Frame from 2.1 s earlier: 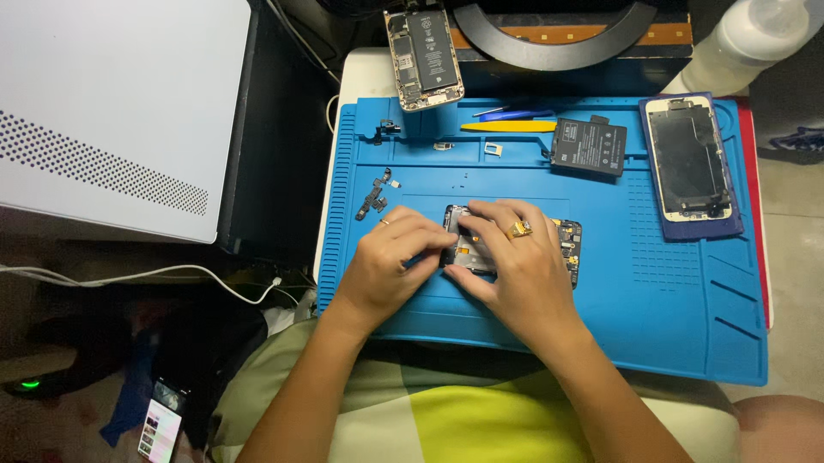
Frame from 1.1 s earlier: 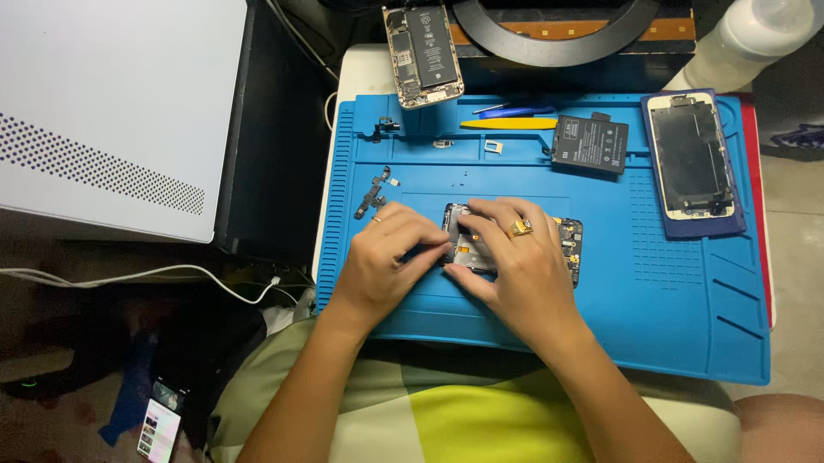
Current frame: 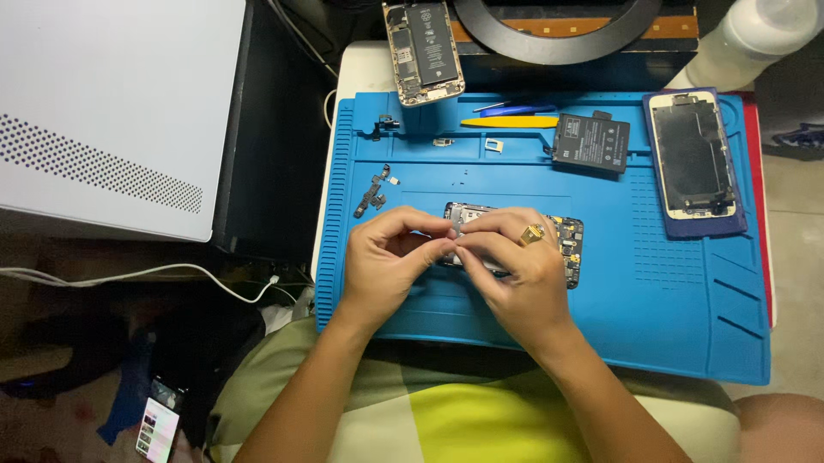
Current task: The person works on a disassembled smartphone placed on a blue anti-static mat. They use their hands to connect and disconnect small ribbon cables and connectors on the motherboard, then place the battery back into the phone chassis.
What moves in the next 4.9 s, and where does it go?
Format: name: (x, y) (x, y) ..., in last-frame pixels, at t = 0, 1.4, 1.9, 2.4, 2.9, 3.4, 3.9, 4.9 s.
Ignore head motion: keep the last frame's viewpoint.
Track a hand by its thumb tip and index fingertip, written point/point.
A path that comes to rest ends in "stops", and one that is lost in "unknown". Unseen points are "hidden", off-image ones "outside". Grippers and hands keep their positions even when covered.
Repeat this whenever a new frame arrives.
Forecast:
left hand: (458, 245)/(451, 224) (439, 237)/(454, 238) (433, 197)/(444, 194) (467, 164)/(476, 160) (459, 209)/(456, 198) (457, 227)/(451, 215) (459, 228)/(453, 217) (451, 228)/(454, 220)
right hand: (457, 248)/(455, 247) (484, 233)/(466, 222) (482, 233)/(466, 221) (484, 235)/(466, 224) (465, 236)/(471, 217) (461, 237)/(467, 235) stops

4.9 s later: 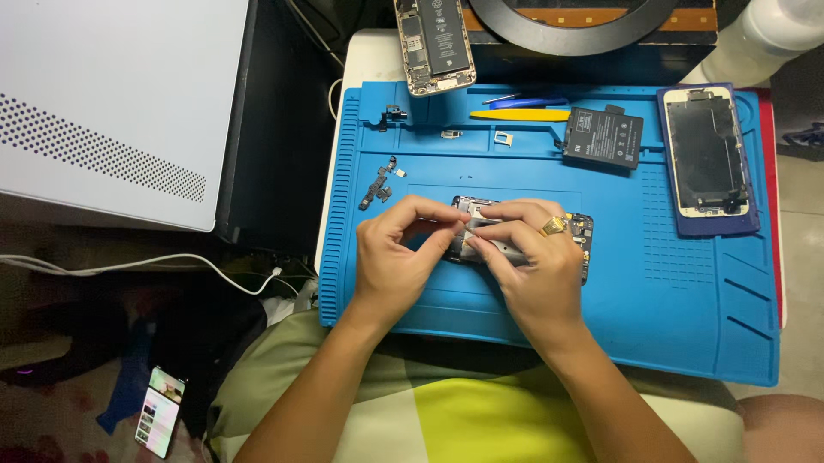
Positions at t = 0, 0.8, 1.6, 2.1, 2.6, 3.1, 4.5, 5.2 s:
left hand: (461, 222)/(464, 214) (442, 239)/(449, 233) (442, 241)/(456, 238) (455, 253)/(469, 253) (454, 249)/(463, 249) stops
right hand: (472, 235)/(478, 236) (475, 233)/(479, 234) (476, 233)/(478, 235) (476, 233)/(480, 234) (475, 232)/(479, 234) (476, 234)/(480, 235) (494, 175)/(483, 167) (501, 236)/(488, 232)

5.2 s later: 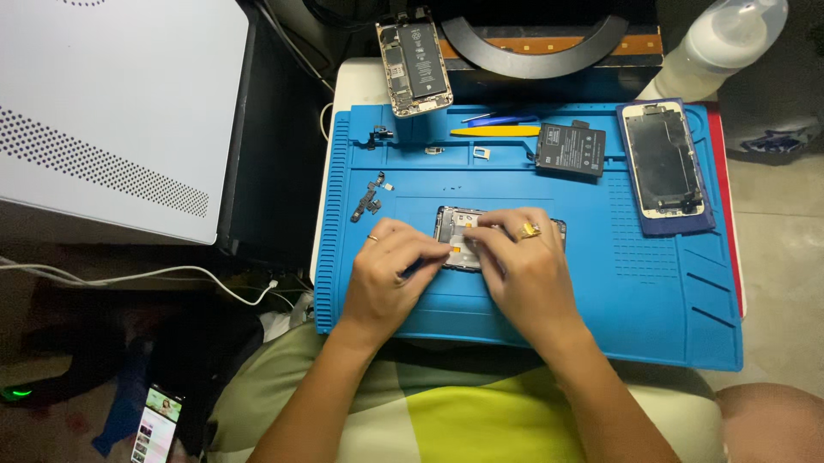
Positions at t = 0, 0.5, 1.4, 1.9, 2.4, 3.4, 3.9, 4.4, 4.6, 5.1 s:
black opened smartphone chassis: (498, 243) (496, 243) (495, 243) (494, 244) (494, 244) (487, 246) (490, 249) (476, 221) (477, 231) (489, 234)
small metal screwdriver bit: (411, 269) (406, 272) (408, 270) (413, 272) hidden hidden (389, 222) (389, 222) (389, 222) hidden
left hand: (441, 252)/(448, 249) (438, 249)/(449, 249) (441, 253)/(450, 250) (435, 258)/(451, 251) (407, 229)/(406, 217) (473, 281)/(474, 200) (457, 251)/(447, 256) (468, 250)/(465, 241) (466, 259)/(459, 249) (405, 222)/(408, 210)
right hand: (482, 240)/(470, 237) (489, 234)/(477, 229) (490, 234)/(477, 228) (489, 236)/(477, 229) (493, 280)/(498, 213) (489, 292)/(490, 215) (494, 256)/(528, 166) (510, 233)/(505, 193) (530, 223)/(503, 193) (504, 279)/(502, 195)

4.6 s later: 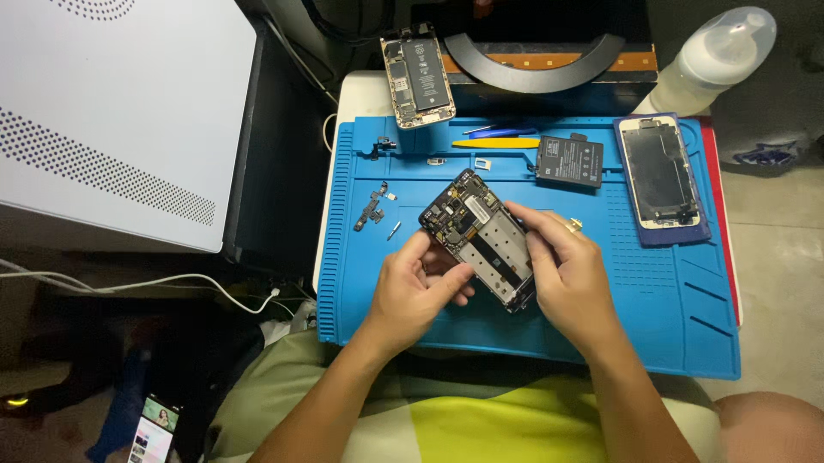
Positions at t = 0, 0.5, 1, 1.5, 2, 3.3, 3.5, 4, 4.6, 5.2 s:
black phone battery: (569, 161) (569, 161) (569, 161) (569, 162) (560, 170) (509, 249) (506, 250) (502, 251) (501, 256) (501, 259)
small metal screwdriver bit: (394, 230) hidden hidden hidden hidden (384, 244) (384, 243) (389, 244) (389, 245) hidden
left hand: (470, 267)/(462, 257) (410, 230)/(413, 219) (389, 214)/(396, 212) (398, 216)/(410, 216) (405, 221)/(417, 219) (407, 233)/(416, 224) (407, 231)/(416, 225) (412, 234)/(421, 226) (411, 236)/(422, 226) (426, 241)/(435, 230)
right hand: (532, 232)/(506, 202) (507, 287)/(504, 205) (498, 291)/(489, 241) (561, 193)/(572, 146) (557, 195)/(569, 157) (524, 283)/(514, 246) (524, 283)/(513, 245) (520, 286)/(506, 246) (498, 291)/(491, 225) (493, 296)/(494, 215)

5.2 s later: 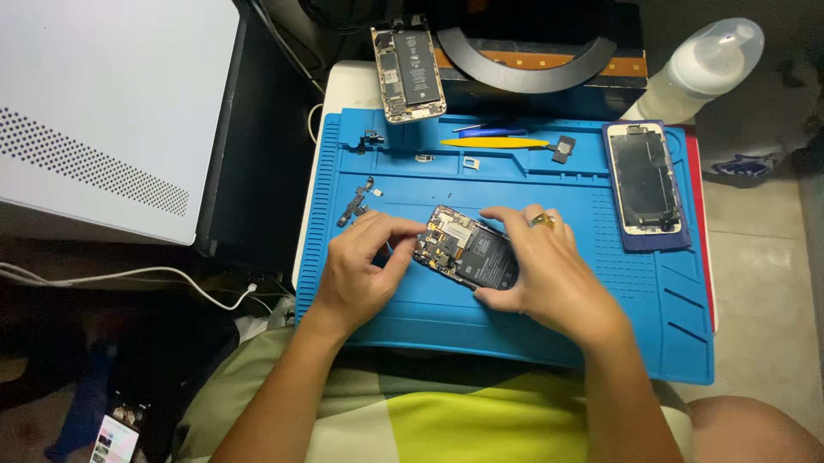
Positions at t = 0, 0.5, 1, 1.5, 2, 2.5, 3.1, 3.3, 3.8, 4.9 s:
black opened smartphone chassis: (471, 253) (480, 231) (450, 236) (461, 239) (454, 246) (452, 250) (453, 252) (452, 251) (451, 251) (545, 190)
black phone battery: (488, 260) (493, 248) (453, 260) (464, 264) (456, 271) (452, 275) (453, 277) (452, 277) (452, 277) (557, 209)
left hand: (413, 240)/(423, 229) (430, 243)/(397, 190) (442, 246)/(433, 211) (439, 253)/(438, 219) (428, 236)/(431, 224) (422, 233)/(426, 235) (419, 233)/(427, 239) (421, 236)/(426, 237) (422, 239)/(423, 243) (419, 244)/(430, 222)
right hand: (479, 298)/(483, 215) (472, 274)/(509, 179) (477, 239)/(468, 203) (478, 230)/(464, 213) (474, 233)/(463, 222) (471, 243)/(465, 230) (469, 243)/(464, 233) (469, 246)/(466, 235) (468, 245)/(464, 233) (528, 239)/(580, 159)

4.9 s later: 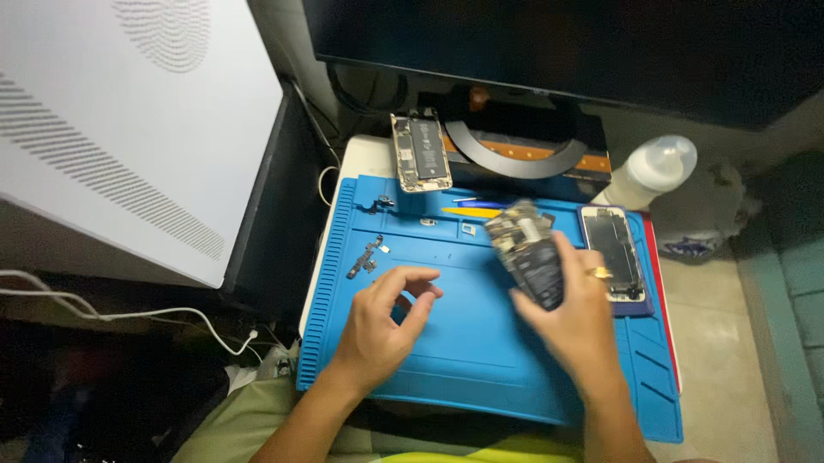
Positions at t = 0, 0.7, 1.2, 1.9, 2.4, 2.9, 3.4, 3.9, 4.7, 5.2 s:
black opened smartphone chassis: (530, 255) (539, 246) (535, 245) (538, 244) (534, 247) (534, 247) (517, 241) (519, 247) (462, 303) (465, 307)
black phone battery: (539, 271) (546, 259) (541, 260) (544, 256) (545, 256) (545, 256) (523, 254) (528, 260) (480, 308) (483, 309)
gold opened iPhone body with battery: (421, 152) (421, 152) (421, 152) (421, 145) (465, 290) (457, 293) (395, 136) (418, 141) stops
left hand: (428, 296)/(438, 277) (418, 291)/(438, 289) (395, 272)/(414, 270) (406, 173)/(394, 160) (407, 282)/(434, 269) (399, 285)/(428, 274) (342, 158)/(351, 135) (387, 169)/(378, 144) (345, 268)/(345, 249) (369, 261)/(387, 250)
right hand: (517, 297)/(559, 231) (520, 267)/(559, 231) (524, 274)/(555, 243) (540, 275)/(547, 253) (488, 327)/(504, 253) (477, 319)/(493, 248) (505, 274)/(543, 226) (513, 281)/(543, 234) (483, 345)/(471, 300) (465, 299)/(462, 283)

